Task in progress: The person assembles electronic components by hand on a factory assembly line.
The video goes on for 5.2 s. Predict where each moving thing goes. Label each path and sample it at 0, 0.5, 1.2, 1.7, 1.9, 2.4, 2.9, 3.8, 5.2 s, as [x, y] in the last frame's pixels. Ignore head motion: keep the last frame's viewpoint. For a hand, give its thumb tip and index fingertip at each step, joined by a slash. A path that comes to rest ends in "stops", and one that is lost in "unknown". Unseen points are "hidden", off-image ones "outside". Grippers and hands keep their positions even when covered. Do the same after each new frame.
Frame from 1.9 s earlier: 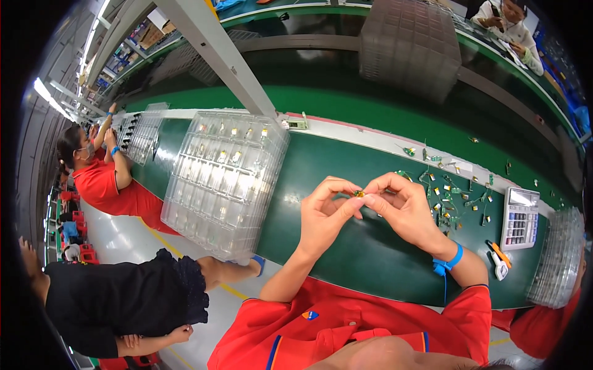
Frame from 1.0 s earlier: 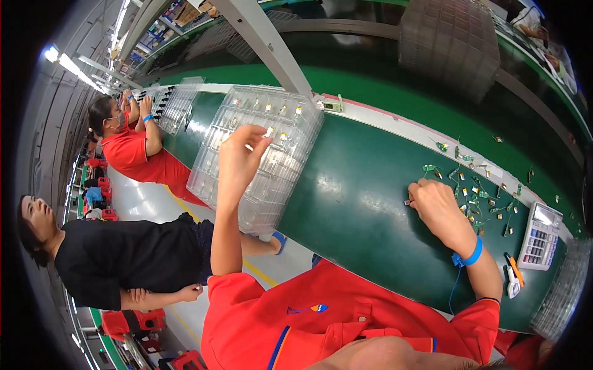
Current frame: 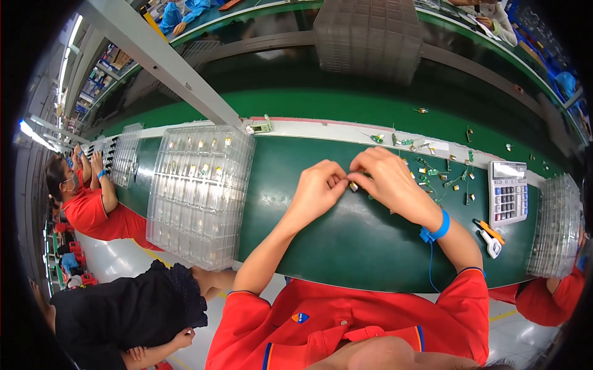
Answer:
small green circuit board with battery: [353, 185] [335, 167] [337, 174] [339, 181] [341, 179] [341, 179] [337, 179] [338, 190] [344, 197]
left hand: [344, 181]/[342, 176] [333, 173]/[335, 165] [330, 177]/[335, 168] [330, 177]/[334, 173] [331, 176]/[336, 172] [334, 180]/[337, 173] [324, 172]/[327, 166] [328, 182]/[335, 188] [337, 183]/[338, 185]
right hand: [355, 182]/[362, 175] [353, 181]/[347, 169] [355, 190]/[349, 176] [357, 187]/[352, 176] [351, 186]/[351, 176] [346, 183]/[348, 178] [344, 188]/[346, 176] [345, 193]/[349, 178] [355, 193]/[358, 178]

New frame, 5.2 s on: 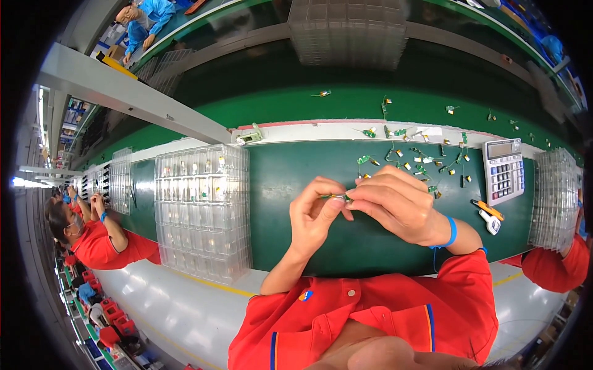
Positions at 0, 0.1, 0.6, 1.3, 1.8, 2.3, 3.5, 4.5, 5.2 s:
small green circuit board with battery: [345, 198] [344, 199] [345, 195] [344, 202] [316, 198] [184, 207] [191, 194] stops
small green circuit board with battery: [323, 93] [323, 93] [323, 93] [323, 93] [323, 93] [323, 93] hidden [331, 161] [347, 176]
small green circuit board with battery: [385, 105] [385, 105] [385, 105] [385, 105] [385, 105] [349, 101] hidden hidden [331, 148]
left hand: [338, 195]/[338, 194] [339, 202]/[342, 201] [337, 197]/[337, 202] [339, 210]/[338, 215] [313, 211]/[304, 201] [176, 213]/[176, 206] [270, 98]/[273, 95] [322, 158]/[323, 150] [335, 176]/[340, 172]
right hand: [356, 203]/[357, 191] [356, 203]/[356, 192] [353, 203]/[351, 187] [343, 209]/[343, 198] [324, 196]/[318, 196] [348, 106]/[344, 98] [354, 163]/[354, 159] [342, 145]/[338, 138] [355, 179]/[352, 167]

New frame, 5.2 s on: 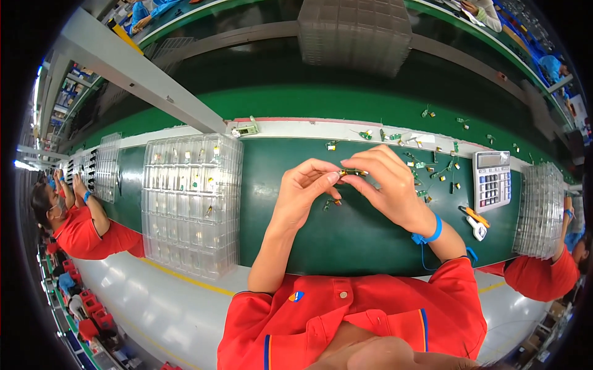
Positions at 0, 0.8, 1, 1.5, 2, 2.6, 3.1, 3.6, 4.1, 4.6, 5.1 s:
small green circuit board with battery: [348, 172] [317, 170] [307, 186] [231, 203] [193, 209] stops
small green circuit board with battery: [427, 113] [427, 113] [419, 116] [396, 124] [371, 133] [336, 175] [336, 188] [329, 192] [330, 198] [330, 197] [328, 188]
left hand: [332, 173]/[337, 170] [310, 175]/[308, 166] [295, 190]/[297, 182] [234, 211]/[226, 205] [192, 212]/[187, 212] [328, 191]/[331, 173] [321, 186]/[325, 173] [322, 193]/[328, 180] stops
right hand: [352, 177]/[352, 165] [351, 160]/[351, 152] [400, 115]/[407, 109] [409, 101]/[412, 99] [372, 130]/[373, 123] [335, 202]/[339, 195] [341, 177]/[338, 195] [351, 204]/[339, 193] [348, 206]/[341, 196] [341, 202]/[342, 197] [337, 192]/[340, 188]

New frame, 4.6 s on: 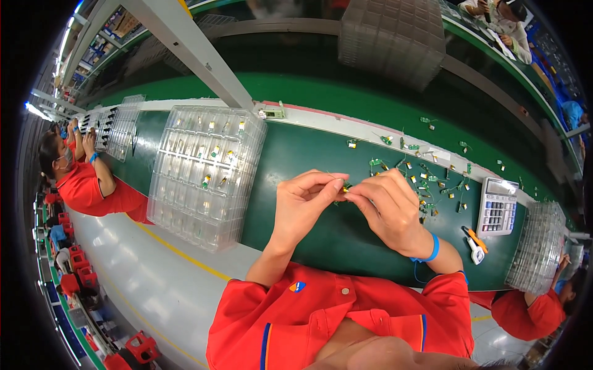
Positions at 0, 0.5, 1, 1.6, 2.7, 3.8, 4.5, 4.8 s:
small green circuit board with battery: [345, 189] [343, 180] [346, 182] [349, 179] [358, 196] [358, 207] [355, 194] [362, 198]
left hand: [337, 182]/[344, 175] [336, 184]/[344, 174] [344, 189]/[346, 173] [338, 181]/[338, 171] [341, 192]/[345, 186] [347, 207]/[348, 208] [347, 201]/[345, 191] [349, 199]/[352, 198]
right hand: [355, 195]/[357, 190] [352, 186]/[356, 182] [353, 184]/[355, 181] [348, 192]/[359, 176] [353, 205]/[364, 193] [353, 214]/[361, 200] [356, 201]/[357, 186] [357, 201]/[364, 190]

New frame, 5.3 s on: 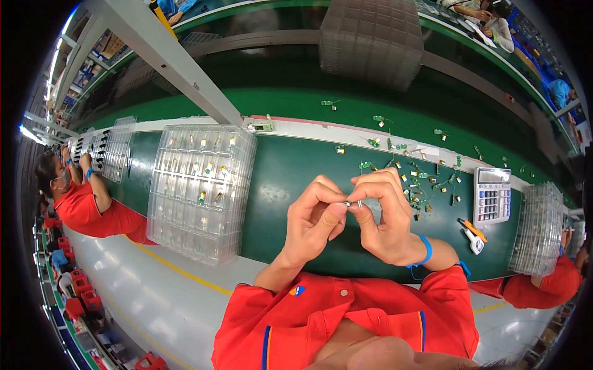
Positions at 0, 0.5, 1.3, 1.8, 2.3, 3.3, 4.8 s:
small green circuit board with battery: [352, 203] [347, 189] [190, 213] hidden hidden hidden hidden
small green circuit board with battery: [329, 105] [329, 105] [313, 101] [309, 100] [288, 179] [306, 188] [316, 201]
left hand: [339, 205]/[342, 206] [332, 201]/[330, 201] [192, 215]/[185, 206] [179, 192]/[174, 189] [267, 198]/[267, 183] [308, 198]/[308, 189] [311, 198]/[315, 193]
right hand: [347, 203]/[357, 196] [350, 191]/[350, 181] [291, 132]/[297, 134] [310, 102]/[316, 99] [316, 183]/[302, 176] [328, 190]/[319, 176] [338, 208]/[330, 199]

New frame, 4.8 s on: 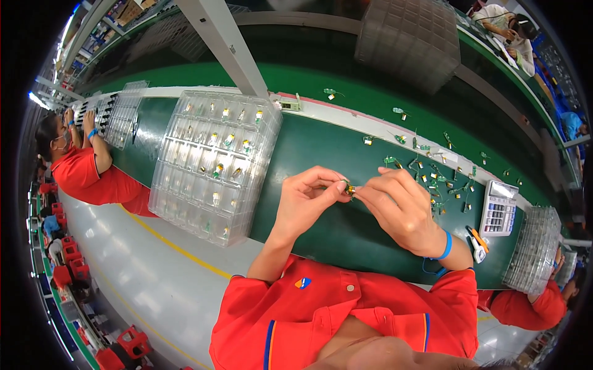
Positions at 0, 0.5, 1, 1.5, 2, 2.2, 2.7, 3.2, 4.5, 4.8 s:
small green circuit board with battery: [349, 189] [346, 177] [346, 183] [347, 182] [355, 184] [355, 184] [357, 190] [359, 198] [406, 96] [411, 97]
left hand: [340, 185]/[344, 181] [336, 179]/[341, 171] [341, 186]/[343, 177] [341, 187]/[341, 174] [343, 185]/[342, 173] [343, 185]/[339, 174] [345, 194]/[346, 184] [348, 199]/[346, 192] [272, 73]/[263, 69] [305, 76]/[296, 77]
right hand: [368, 199]/[364, 189] [354, 185]/[360, 178] [349, 195]/[356, 185] [353, 195]/[362, 184] [356, 194]/[365, 181] [359, 193]/[365, 181] [359, 200]/[365, 184] [357, 209]/[369, 192] [415, 95]/[409, 96] [417, 91]/[411, 90]

